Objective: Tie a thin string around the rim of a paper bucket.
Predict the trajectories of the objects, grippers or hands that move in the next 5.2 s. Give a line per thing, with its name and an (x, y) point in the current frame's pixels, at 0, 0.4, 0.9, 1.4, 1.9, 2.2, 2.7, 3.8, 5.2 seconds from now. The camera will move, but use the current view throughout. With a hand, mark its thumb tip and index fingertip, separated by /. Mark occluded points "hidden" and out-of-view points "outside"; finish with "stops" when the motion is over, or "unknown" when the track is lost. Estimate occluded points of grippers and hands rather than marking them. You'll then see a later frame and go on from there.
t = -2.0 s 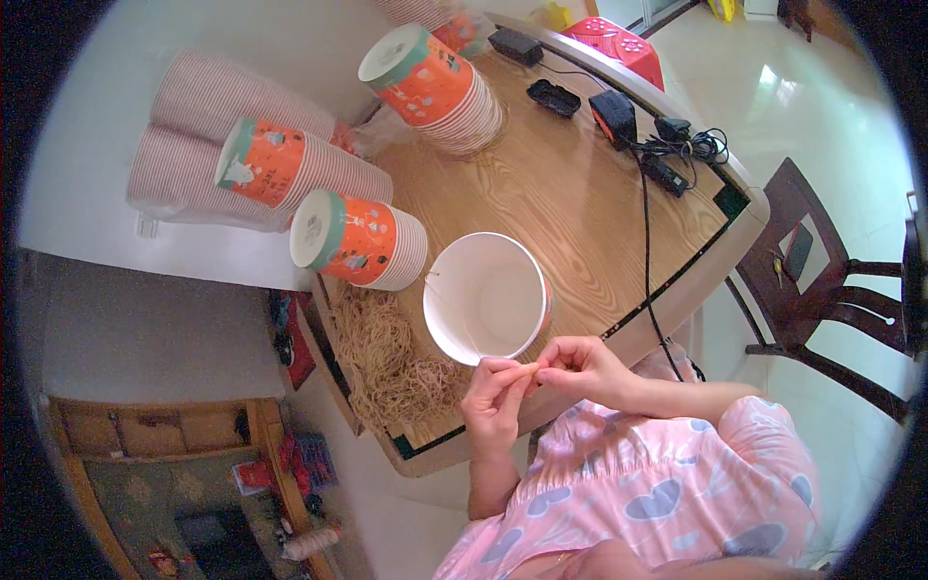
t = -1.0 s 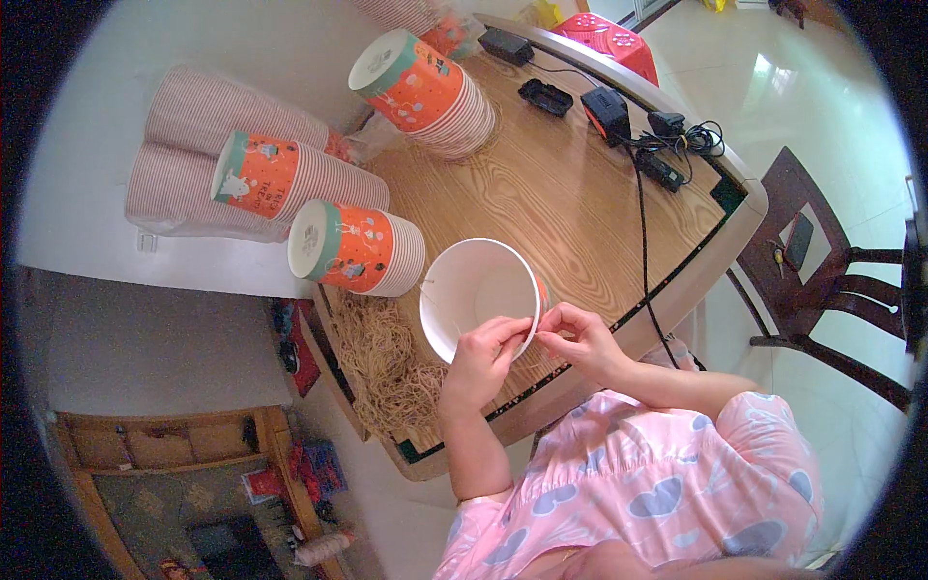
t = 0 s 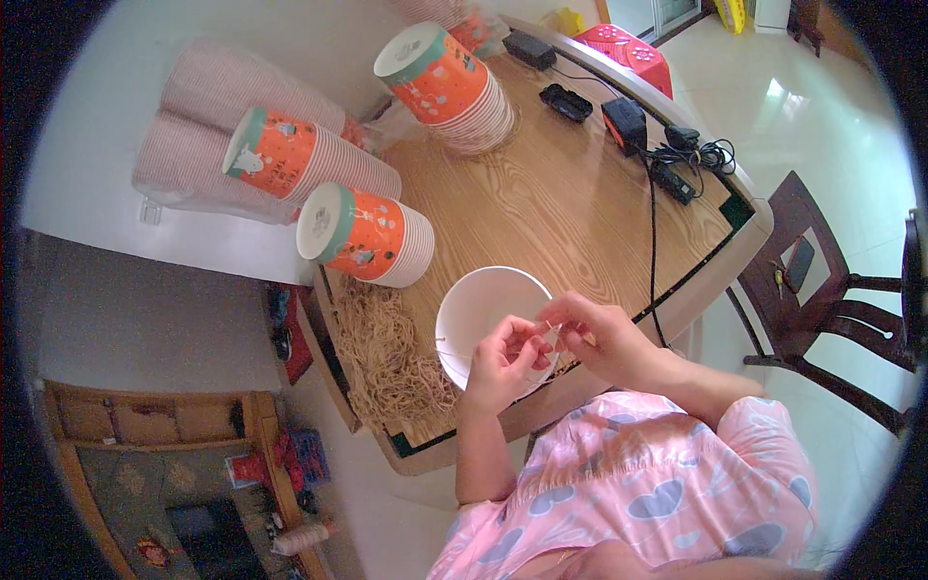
orange paper bucket with white inside: (494, 326) (496, 328) (496, 329) (494, 336) (546, 346) (547, 336) (542, 345) (562, 344) (562, 343)
thin twine string: (548, 331) (542, 332) (542, 332) (540, 331) (624, 323) (628, 341) (624, 346) (631, 341) hidden
left hand: (537, 335)/(539, 331) (536, 339)/(536, 337) (536, 338)/(536, 338) (527, 343)/(527, 325) (496, 314)/(495, 300) (487, 339)/(477, 315) (486, 364)/(472, 337) (486, 360)/(480, 345) (495, 343)/(490, 325)
right hand: (567, 335)/(549, 319) (552, 341)/(539, 320) (550, 345)/(540, 324) (551, 332)/(543, 323) (630, 271)/(619, 260) (741, 219)/(729, 194) (771, 175)/(778, 124) (520, 331)/(516, 336) (524, 342)/(530, 338)

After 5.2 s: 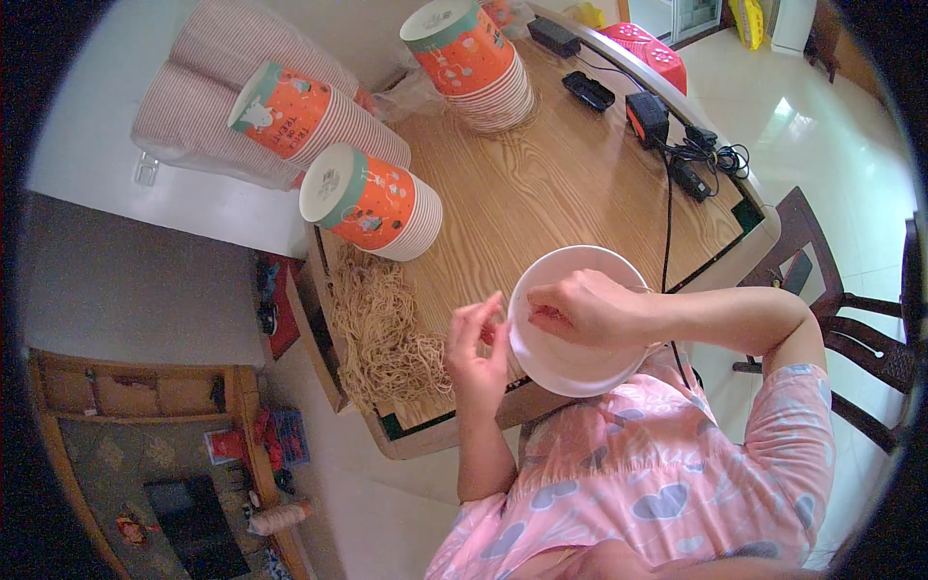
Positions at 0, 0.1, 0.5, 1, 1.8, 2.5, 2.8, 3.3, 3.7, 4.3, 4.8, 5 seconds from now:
orange paper bucket with white inside: (580, 325) (579, 325) (578, 324) (577, 324) (579, 328) (625, 311) (601, 281) (562, 254) (575, 218) (613, 219) (610, 217) (552, 225)
thin twine string: hidden hidden (652, 345) (654, 342) (655, 342) (547, 347) (599, 305) (523, 318) (575, 272) (629, 263) (620, 270) (576, 245)
left hand: (506, 322)/(503, 303) (493, 313)/(488, 287) (507, 308)/(510, 284) (509, 308)/(512, 290) (509, 311)/(511, 289) (526, 352)/(531, 354) (514, 348)/(521, 340) (541, 354)/(544, 341) (542, 326)/(552, 317) (617, 304)/(625, 299) (602, 297)/(611, 290) (576, 299)/(586, 291)
right hand: (538, 322)/(543, 319) (544, 316)/(550, 311) (543, 311)/(549, 307) (538, 306)/(536, 301) (541, 302)/(534, 294) (558, 407)/(531, 386) (526, 379)/(508, 363) (515, 388)/(492, 372) (566, 336)/(547, 309) (622, 361)/(616, 353) (615, 333)/(617, 330) (607, 313)/(614, 316)

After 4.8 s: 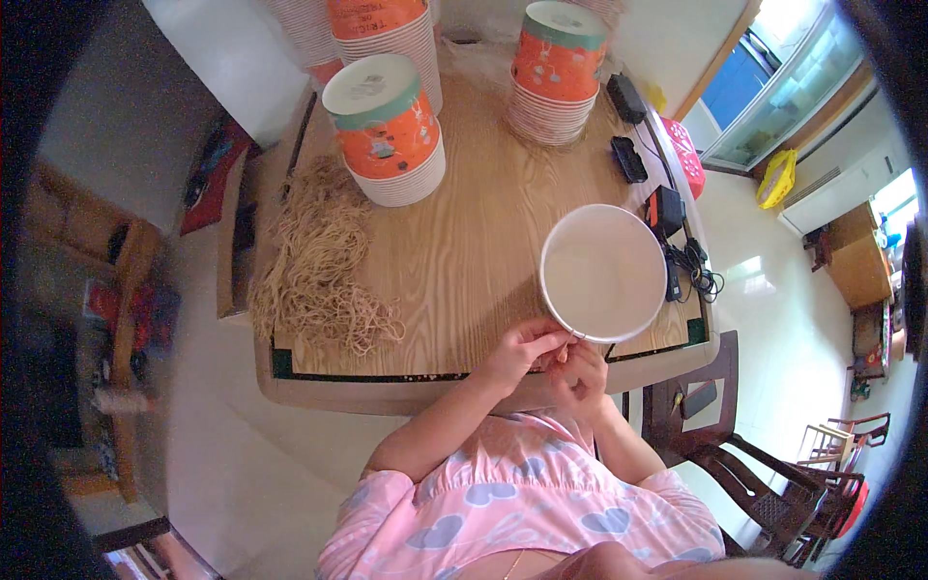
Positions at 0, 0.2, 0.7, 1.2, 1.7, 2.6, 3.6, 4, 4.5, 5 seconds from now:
orange paper bucket with white inside: (603, 274) (552, 252) (552, 252) (552, 258) (553, 258) (557, 253) (522, 255) (538, 261) stops
thin twine string: (587, 322) (564, 281) (573, 285) (568, 286) (571, 287) (562, 248) (502, 312) (497, 301) (494, 299) (492, 285)
left hand: (562, 337)/(571, 335) (541, 328)/(552, 326) (534, 328)/(545, 330) (518, 320)/(531, 322) (524, 333)/(532, 336) (537, 291)/(548, 288) (516, 339)/(513, 336) (529, 338)/(529, 330) (518, 335)/(517, 331) (524, 355)/(525, 348)
right hand: (554, 374)/(557, 372) (558, 354)/(564, 359) (555, 365)/(557, 360) (540, 359)/(539, 348) (557, 350)/(554, 344) (532, 339)/(531, 334) (529, 337)/(527, 333) (527, 350)/(528, 341) (542, 349)/(542, 344) (542, 345)/(544, 339)

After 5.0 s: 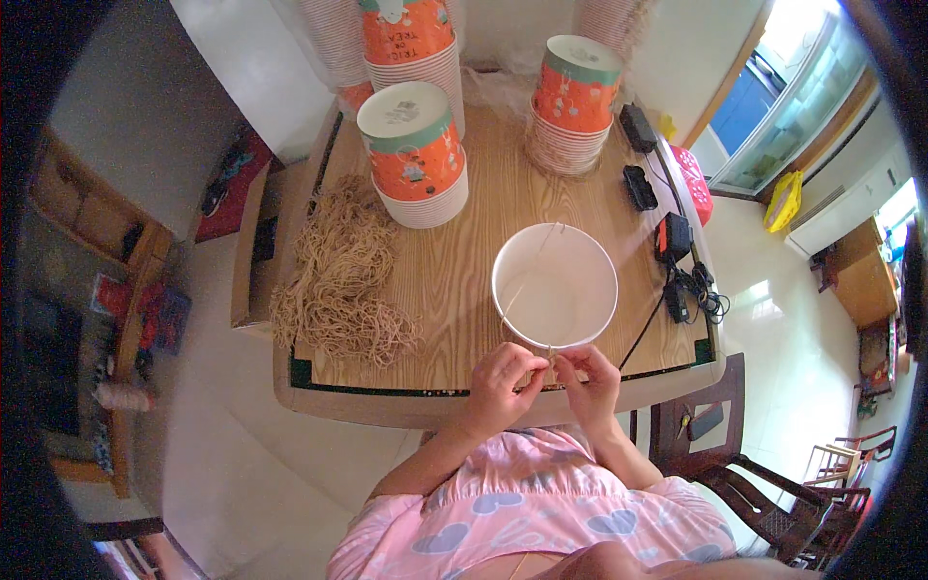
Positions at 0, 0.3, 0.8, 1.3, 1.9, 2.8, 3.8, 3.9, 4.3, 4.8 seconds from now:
orange paper bucket with white inside: (554, 287) (550, 286) (543, 288) (538, 284) (539, 284) (539, 284) (527, 284) stops
thin twine string: (512, 304) (509, 303) (507, 311) (502, 304) (500, 303) (500, 307) (496, 319) (496, 314) stops
left hand: (541, 371)/(542, 363) (538, 368)/(538, 362) (536, 366)/(535, 360) (534, 362)/(532, 354) (530, 369)/(527, 362) (529, 376)/(530, 367) (531, 363)/(532, 351) stops
right hand: (558, 362)/(559, 356) (553, 369)/(549, 357) (552, 367)/(552, 359) (551, 362)/(550, 356) (551, 361)/(551, 357) (543, 363)/(539, 362) (544, 359)/(545, 357) (543, 360)/(545, 355) (542, 357)/(543, 353) (541, 353)/(542, 349)

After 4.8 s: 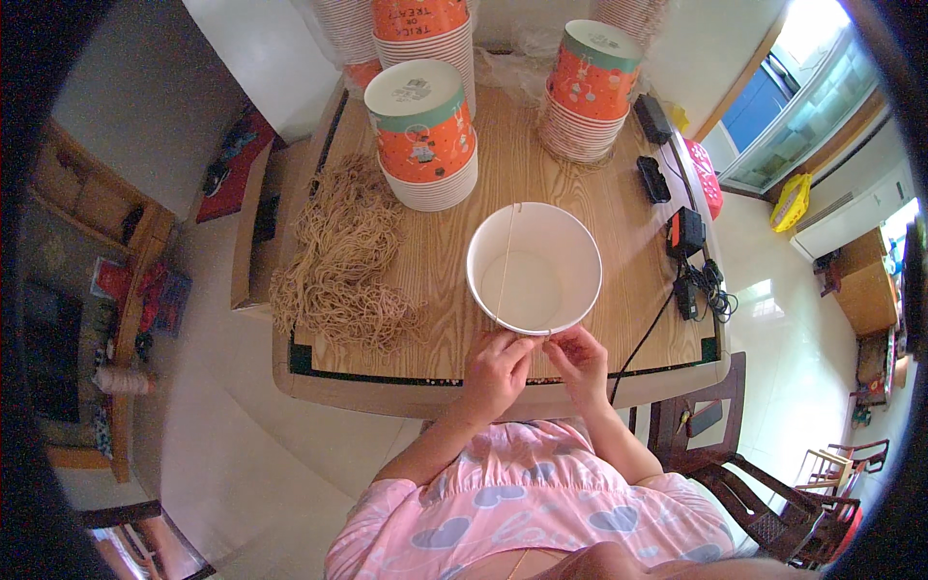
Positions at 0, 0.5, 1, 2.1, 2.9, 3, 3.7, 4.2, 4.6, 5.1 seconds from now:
thin twine string: (499, 302) (499, 302) (499, 296) (493, 293) (493, 295) (492, 295) (493, 293) (513, 299) (496, 292) (483, 288)
left hand: (531, 353)/(538, 337) (534, 353)/(535, 341) (532, 348)/(536, 335) (538, 357)/(537, 348) (522, 354)/(519, 348) (520, 352)/(517, 346) (534, 362)/(531, 359) (532, 372)/(530, 369) (538, 351)/(537, 337) (528, 349)/(527, 345)
right hand: (549, 345)/(550, 340) (549, 347)/(550, 341) (548, 343)/(549, 337) (551, 344)/(545, 339) (552, 348)/(552, 344) (553, 348)/(553, 342) (545, 350)/(542, 348) (557, 328)/(550, 332) (569, 326)/(566, 322) (554, 318)/(559, 315)

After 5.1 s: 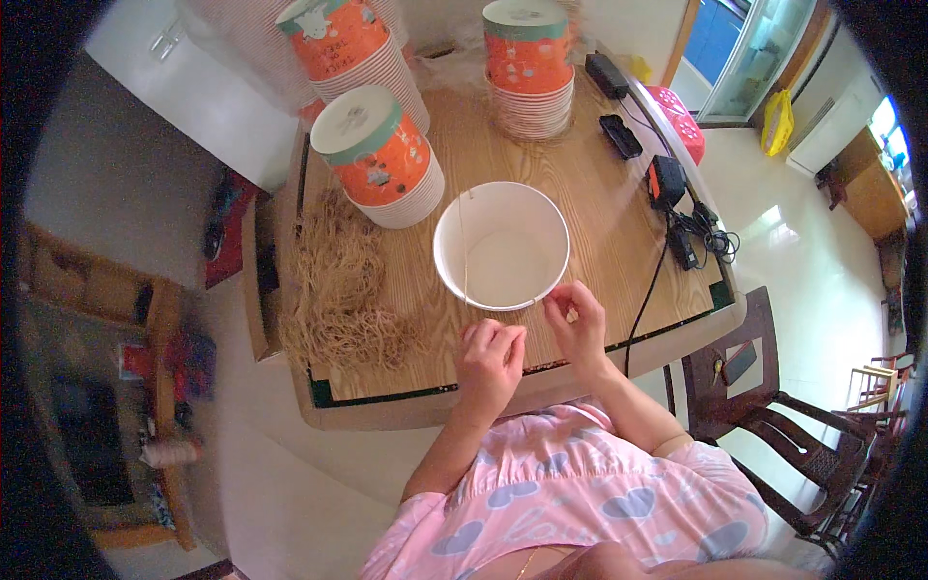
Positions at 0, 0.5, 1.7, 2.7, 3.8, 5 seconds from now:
orange paper bucket with white inside: (500, 246) (501, 247) (524, 245) (514, 247) (552, 315) outside
thin twine string: (467, 289) (459, 281) (476, 278) (481, 279) (476, 314) (527, 51)
left hand: (524, 338)/(520, 334) (523, 333)/(519, 327) (518, 317)/(514, 315) (498, 310)/(491, 308) (494, 323)/(466, 315) (366, 432)/(323, 393)
right hand: (546, 301)/(550, 297) (533, 310)/(540, 308) (523, 333)/(525, 320) (550, 302)/(549, 282) (544, 245)/(540, 249) outside

